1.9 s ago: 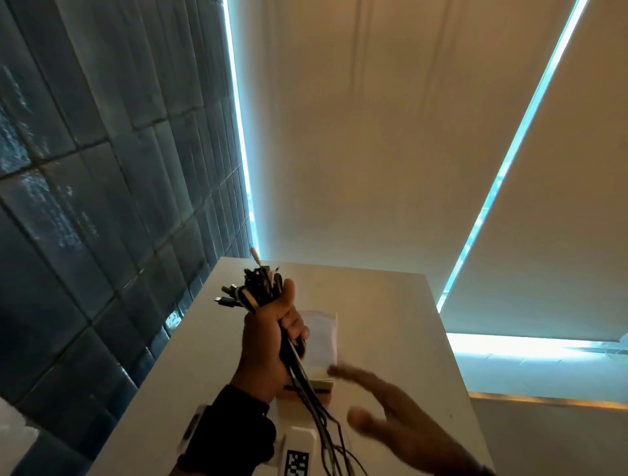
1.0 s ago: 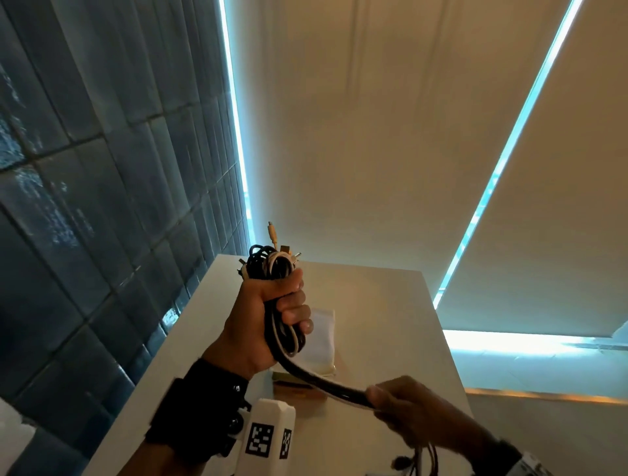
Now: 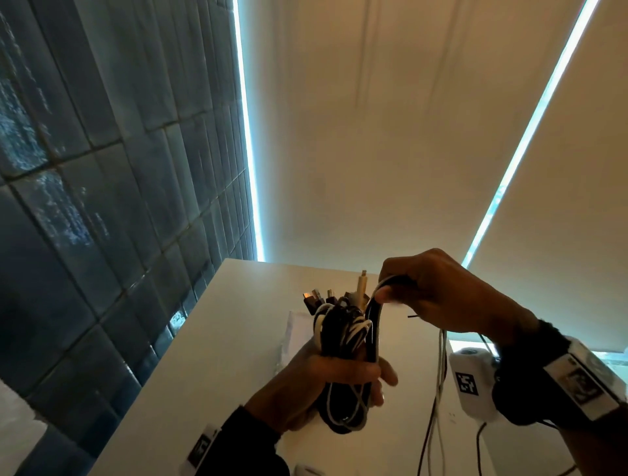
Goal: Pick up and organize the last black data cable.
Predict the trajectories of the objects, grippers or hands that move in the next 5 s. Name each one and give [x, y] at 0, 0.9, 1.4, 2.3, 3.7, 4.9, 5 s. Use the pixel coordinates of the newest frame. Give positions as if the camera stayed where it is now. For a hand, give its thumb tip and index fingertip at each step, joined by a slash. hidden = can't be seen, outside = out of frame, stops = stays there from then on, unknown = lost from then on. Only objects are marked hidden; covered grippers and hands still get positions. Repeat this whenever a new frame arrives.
bundle of black and white data cables: [345, 361] [305, 346] [340, 353] [307, 303] [317, 367] [313, 350] [310, 350]
left hand: [379, 365]/[385, 357] [331, 318]/[320, 336] [353, 313]/[370, 329] [338, 305]/[319, 307] [348, 370]/[353, 359] [326, 311]/[340, 320] [314, 304]/[340, 309]
right hand: [373, 292]/[380, 294] [402, 340]/[411, 368] [349, 328]/[345, 295] [336, 336]/[314, 364] [348, 335]/[342, 319] [331, 305]/[322, 305] [317, 322]/[313, 313]

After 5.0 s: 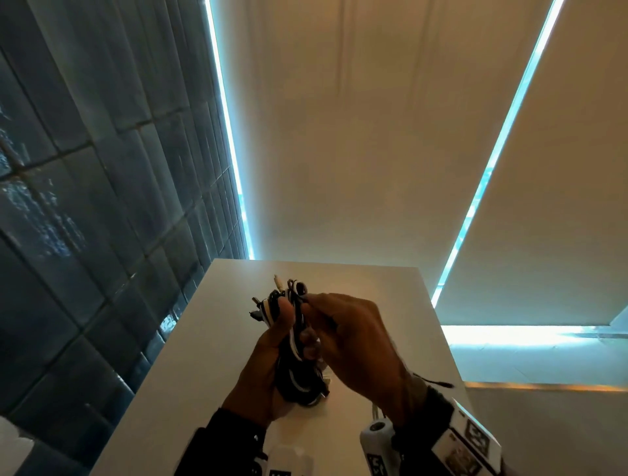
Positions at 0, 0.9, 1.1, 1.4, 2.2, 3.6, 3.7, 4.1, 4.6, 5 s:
bundle of black and white data cables: [294, 348] [230, 293] [259, 292] [253, 290] [279, 326] [294, 377] [289, 380] [307, 382] [285, 337] [260, 307]
left hand: [295, 302]/[325, 304] [257, 285]/[244, 284] [289, 288]/[279, 283] [285, 278]/[270, 281] [308, 326]/[305, 304] [327, 383]/[331, 367] [324, 376]/[326, 364] [349, 367]/[341, 361] [311, 304]/[316, 315] [285, 295]/[271, 299]
right hand: [299, 320]/[296, 311] [350, 354]/[335, 341] [303, 336]/[287, 359] [313, 331]/[300, 369] [342, 358]/[359, 378] [367, 305]/[398, 325] [382, 304]/[404, 327] [336, 292]/[331, 305] [289, 348]/[280, 316] [320, 368]/[313, 392]

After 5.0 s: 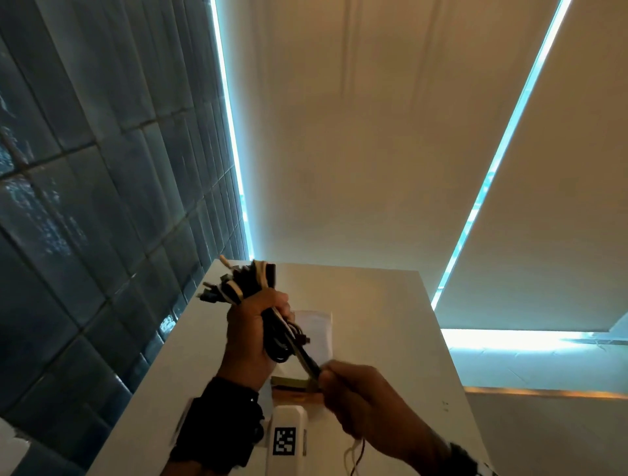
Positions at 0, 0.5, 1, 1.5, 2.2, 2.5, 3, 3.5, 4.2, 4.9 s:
bundle of black and white data cables: [263, 309] [275, 309] [265, 317] [281, 345] [282, 374] [303, 384] [293, 364] [269, 317] [289, 343] [292, 361]
left hand: [288, 297]/[274, 301] [303, 308]/[290, 298] [287, 297]/[282, 304] [304, 352]/[302, 331] [310, 379]/[316, 360] [336, 390]/[343, 373] [314, 337]/[331, 327] [293, 296]/[286, 302] [316, 333]/[314, 330] [317, 362]/[333, 352]
right hand: [322, 373]/[315, 397] [341, 299]/[303, 354] [293, 359]/[293, 393] [323, 366]/[325, 376] [349, 325]/[350, 336] [329, 312]/[345, 316] [299, 324]/[289, 305] [286, 355]/[282, 346] [324, 349]/[330, 356] [322, 330]/[318, 325]

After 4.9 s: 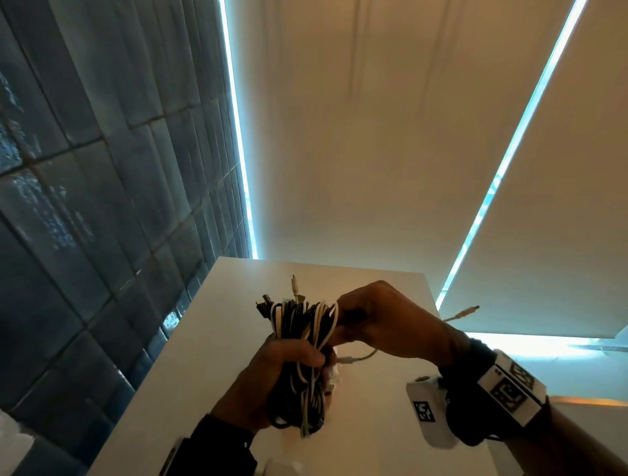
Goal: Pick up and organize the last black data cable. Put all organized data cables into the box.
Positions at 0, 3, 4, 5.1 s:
bundle of black and white data cables: [299, 365] [293, 424] [219, 435] outside
red box drawer: hidden hidden [299, 401] [293, 414]
left hand: [325, 367]/[341, 356] [317, 449]/[324, 415] [230, 455]/[235, 436] outside/[275, 462]
right hand: [330, 333]/[326, 329] [307, 412]/[302, 355] [293, 415]/[293, 413] [259, 448]/[244, 461]

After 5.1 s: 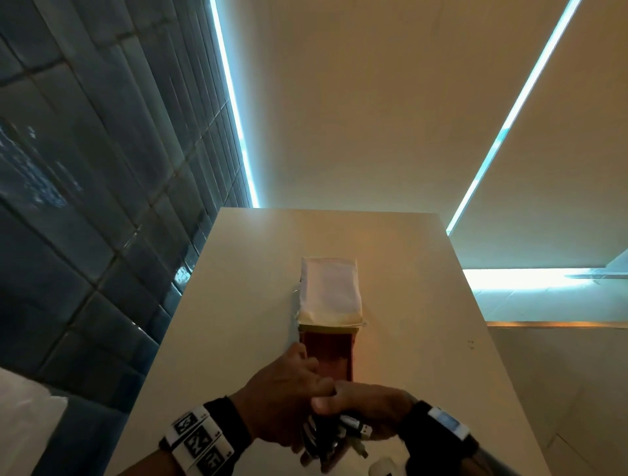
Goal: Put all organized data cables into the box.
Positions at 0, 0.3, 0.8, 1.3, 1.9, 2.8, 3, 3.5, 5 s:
bundle of black and white data cables: [327, 432] [331, 418] [325, 365] [322, 360] [326, 360] stops
left hand: [304, 421]/[318, 405] [313, 403]/[325, 376] [311, 386]/[301, 386] [305, 378]/[309, 372] [308, 379]/[309, 375] [318, 390]/[312, 383] [336, 396]/[321, 382] [339, 385]/[320, 370] [327, 385]/[324, 378]
right hand: [303, 395]/[287, 406] [311, 411]/[303, 414] [315, 360]/[305, 374] [306, 356]/[313, 362] [337, 379]/[346, 382] [333, 383]/[342, 387] [334, 383]/[334, 381] [336, 376]/[341, 370] [352, 371]/[354, 369]

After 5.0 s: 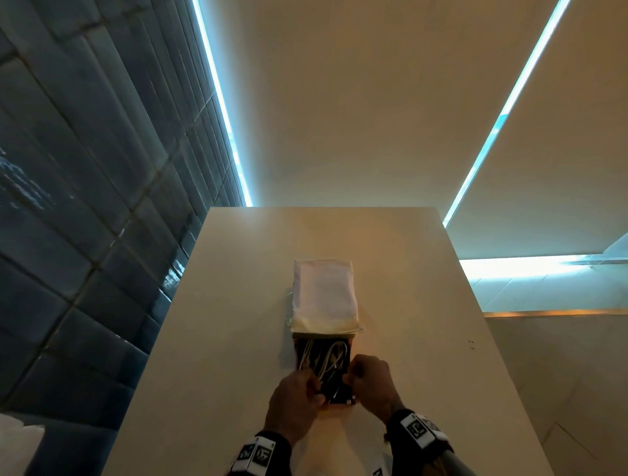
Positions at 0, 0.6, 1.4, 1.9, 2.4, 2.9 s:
bundle of black and white data cables: [325, 365] [324, 364] [325, 363] [323, 356] [324, 354] [323, 342]
red box drawer: [325, 374] [323, 371] [326, 372] [324, 364] [324, 360] [323, 347]
left hand: [324, 396]/[320, 389] [340, 394]/[320, 381] [333, 395]/[314, 380] [327, 379]/[312, 371] [326, 371]/[310, 358] [321, 349]/[298, 340]
right hand: [349, 379]/[351, 378] [340, 376]/[343, 369] [339, 356]/[348, 379] [345, 338]/[348, 359] [346, 368]/[347, 358] [343, 352]/[359, 342]

